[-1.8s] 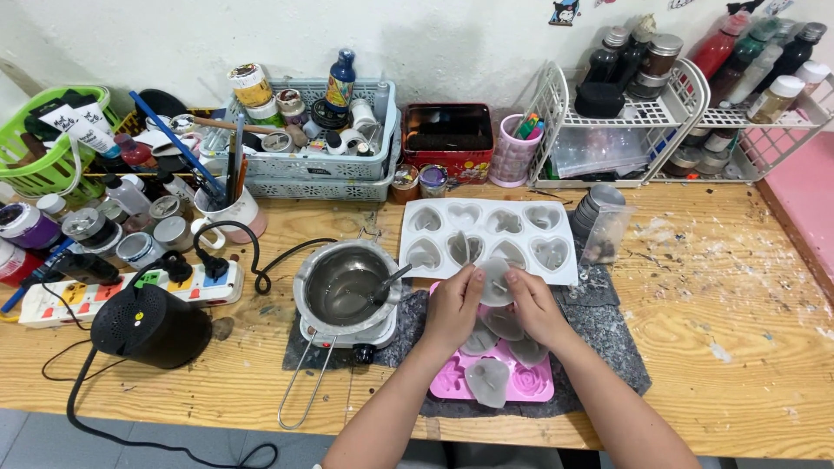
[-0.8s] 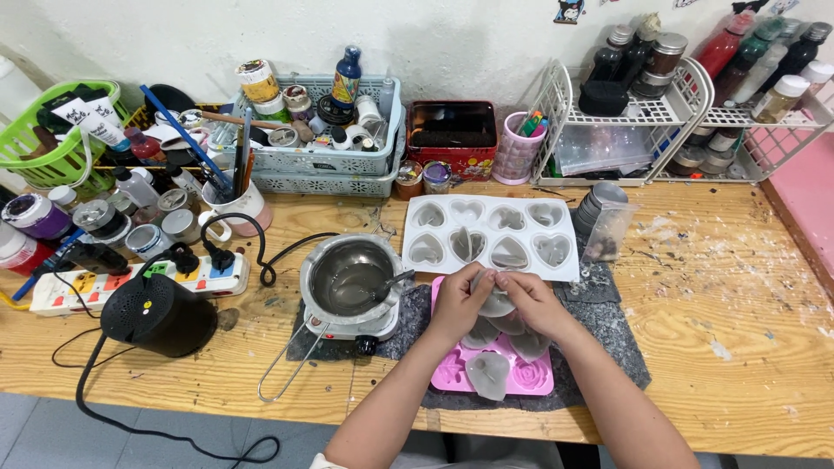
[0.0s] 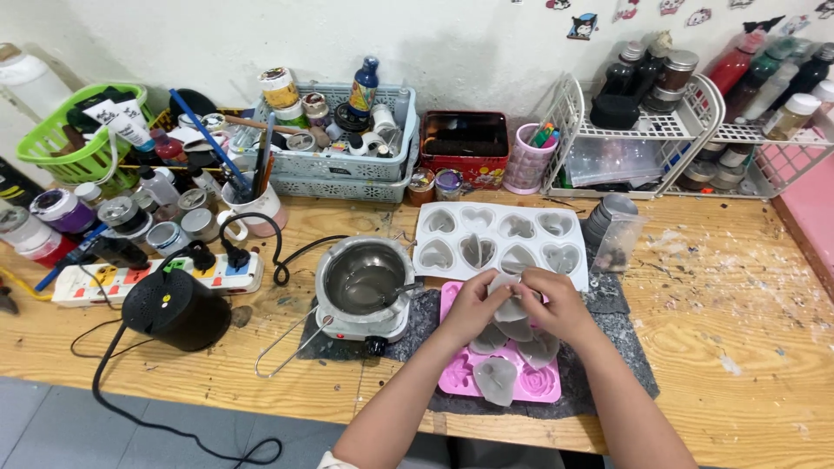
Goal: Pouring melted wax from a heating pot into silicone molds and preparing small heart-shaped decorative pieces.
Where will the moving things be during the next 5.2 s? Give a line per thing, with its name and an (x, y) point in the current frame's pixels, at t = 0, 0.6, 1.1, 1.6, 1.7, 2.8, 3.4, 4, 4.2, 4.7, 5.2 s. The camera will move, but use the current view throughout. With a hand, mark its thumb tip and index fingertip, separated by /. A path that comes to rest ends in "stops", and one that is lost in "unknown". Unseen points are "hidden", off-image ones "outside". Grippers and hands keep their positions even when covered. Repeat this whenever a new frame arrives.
gray wax heart: (507, 297) (513, 296) (474, 273) (505, 281) (497, 285) (510, 285) (515, 306) (510, 301) (507, 299) (508, 299) (516, 301)
left hand: (510, 286)/(512, 290) (507, 277)/(518, 280) (456, 259)/(471, 274) (491, 273)/(502, 275) (495, 276)/(503, 279) (497, 274)/(501, 288) (511, 296)/(517, 303) (504, 291)/(508, 301) (500, 287)/(505, 298) (505, 294)/(497, 301) (507, 302)/(504, 307)
right hand: (516, 289)/(525, 291) (516, 281)/(506, 296) (627, 230)/(616, 271) (527, 260)/(518, 225) (485, 273)/(468, 235) (453, 251)/(442, 234) (521, 299)/(517, 304) (515, 290)/(503, 306) (513, 277)/(507, 299) (518, 275)/(508, 291) (528, 276)/(514, 294)

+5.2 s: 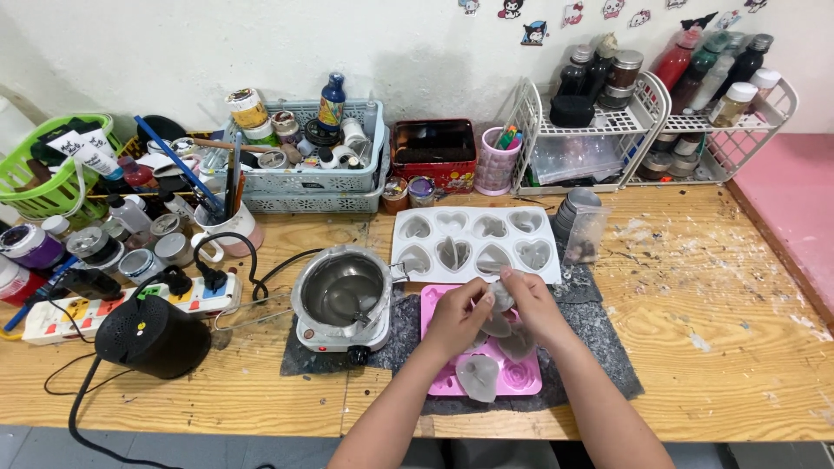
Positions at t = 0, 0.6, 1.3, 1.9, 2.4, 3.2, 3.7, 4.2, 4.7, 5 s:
gray wax heart: (500, 296) (497, 299) (503, 289) (513, 289) (518, 290) (473, 278) (472, 277) (470, 276) (481, 273) (483, 285)
small gray wax fragment: hidden hidden hidden hidden hidden (451, 262) (356, 287) stops
left hand: (492, 297)/(490, 302) (492, 295)/(491, 299) (496, 281)/(494, 287) (503, 283)/(506, 295) (508, 283)/(508, 297) (477, 275)/(483, 283) (475, 280)/(466, 259) (462, 266)/(471, 273) (468, 272)/(474, 277) (470, 277)/(476, 292)
right hand: (510, 271)/(498, 290) (495, 288)/(486, 308) (511, 265)/(499, 279) (535, 265)/(516, 281) (547, 263)/(522, 277) (462, 266)/(451, 224) (367, 282)/(362, 279) (420, 254)/(408, 237) (482, 294)/(491, 288) (490, 293)/(480, 289)

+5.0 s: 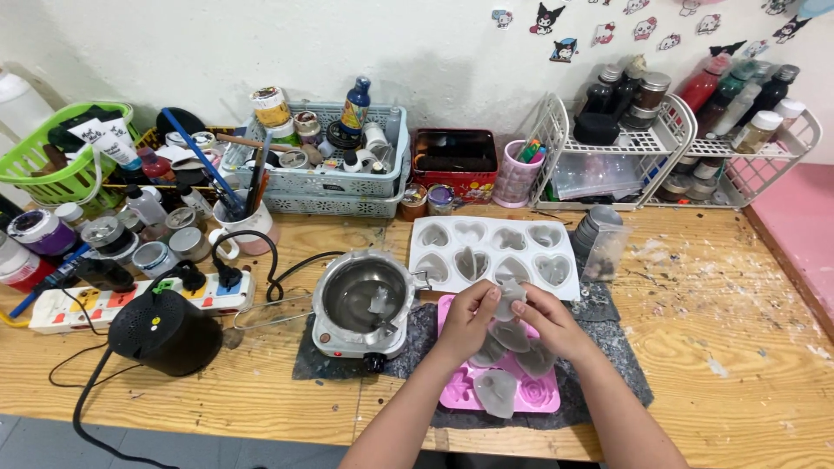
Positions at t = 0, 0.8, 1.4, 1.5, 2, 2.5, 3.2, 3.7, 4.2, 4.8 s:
gray wax heart: (508, 300) (512, 308) (512, 306) (512, 306) (518, 300) (517, 304) (518, 310) (521, 321) (487, 290) (385, 294)
left hand: (497, 292)/(502, 306) (509, 308)/(497, 309) (508, 303)/(498, 305) (508, 303)/(498, 305) (517, 307)/(506, 306) (512, 300)/(512, 312) (508, 296)/(509, 306) (498, 288)/(503, 303) (501, 292)/(507, 287) (509, 297)/(505, 276)
right hand: (514, 308)/(504, 303) (512, 292)/(501, 308) (511, 288)/(497, 304) (512, 288)/(501, 304) (530, 279)/(513, 295) (531, 278)/(504, 301) (536, 283)/(512, 282) (545, 292)/(526, 304) (474, 281)/(471, 260) (382, 292)/(376, 287)

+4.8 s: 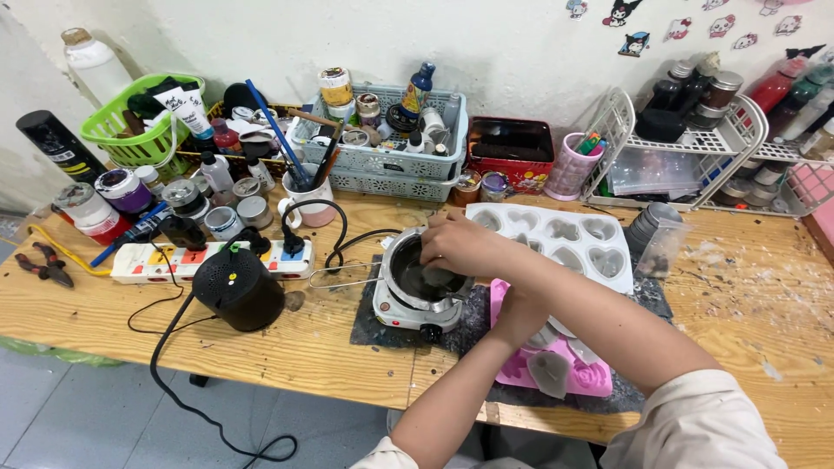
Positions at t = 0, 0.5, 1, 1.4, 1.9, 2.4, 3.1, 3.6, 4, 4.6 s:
left hand: (554, 287)/(550, 266) (540, 272)/(545, 286) (537, 277)/(534, 299) (558, 279)/(556, 263) (549, 277)/(550, 270) (549, 269)/(555, 259) (549, 276)/(555, 263) stops
right hand: (433, 271)/(427, 265) (563, 262)/(554, 249) (558, 287)/(553, 280) (562, 272)/(554, 273) (563, 275)/(552, 274) (557, 277)/(556, 270) (555, 279)/(555, 272) (553, 281)/(548, 280) (557, 277)/(551, 278) (557, 279)/(550, 270)

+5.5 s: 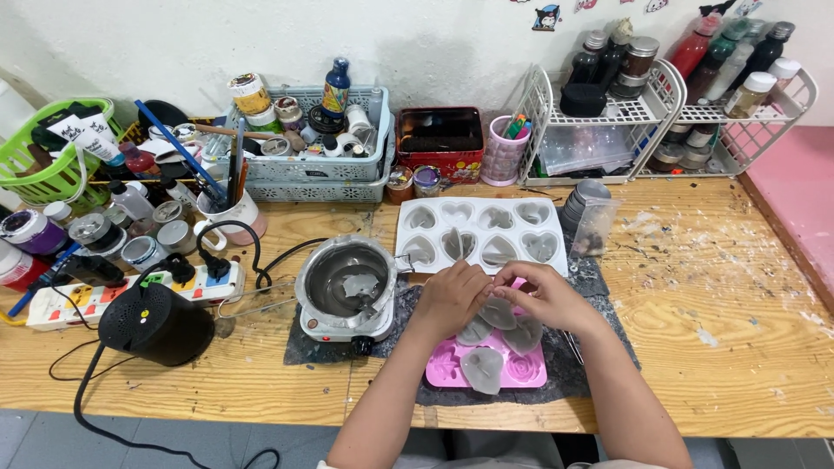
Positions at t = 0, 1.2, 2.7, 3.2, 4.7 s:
left hand: (493, 291)/(485, 286) (498, 298)/(490, 288) (308, 348)/(286, 334) (351, 357)/(311, 342) (489, 296)/(489, 286)

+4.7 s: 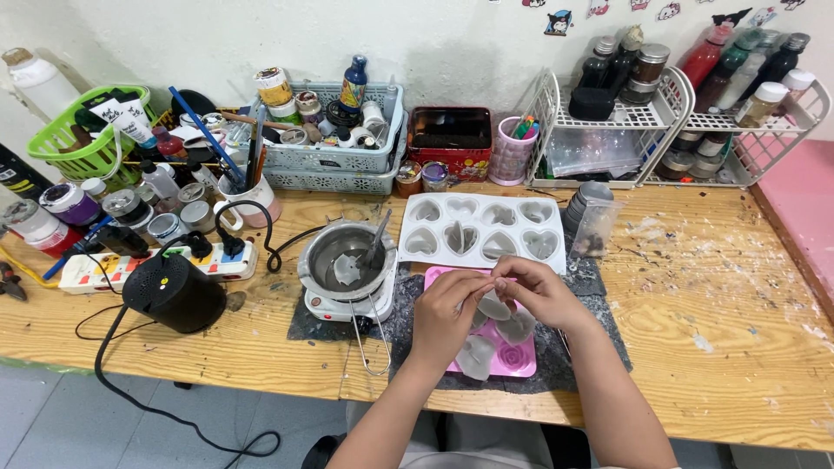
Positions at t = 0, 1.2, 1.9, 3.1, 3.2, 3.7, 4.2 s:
small wick with metal tab: (495, 280) (496, 278) (496, 280) (500, 282) (509, 275) (594, 256) (584, 253)
left hand: (488, 289)/(489, 279) (492, 285)/(491, 276) (498, 291)/(487, 283) (337, 268)/(338, 255) (333, 275)/(324, 261) (333, 336)/(326, 316) (368, 340)/(379, 319)
right hand: (499, 284)/(492, 284) (499, 281)/(494, 281) (501, 287)/(497, 293) (506, 286)/(499, 286) (516, 281)/(509, 277) (603, 258)/(602, 250) (594, 262)/(586, 250)

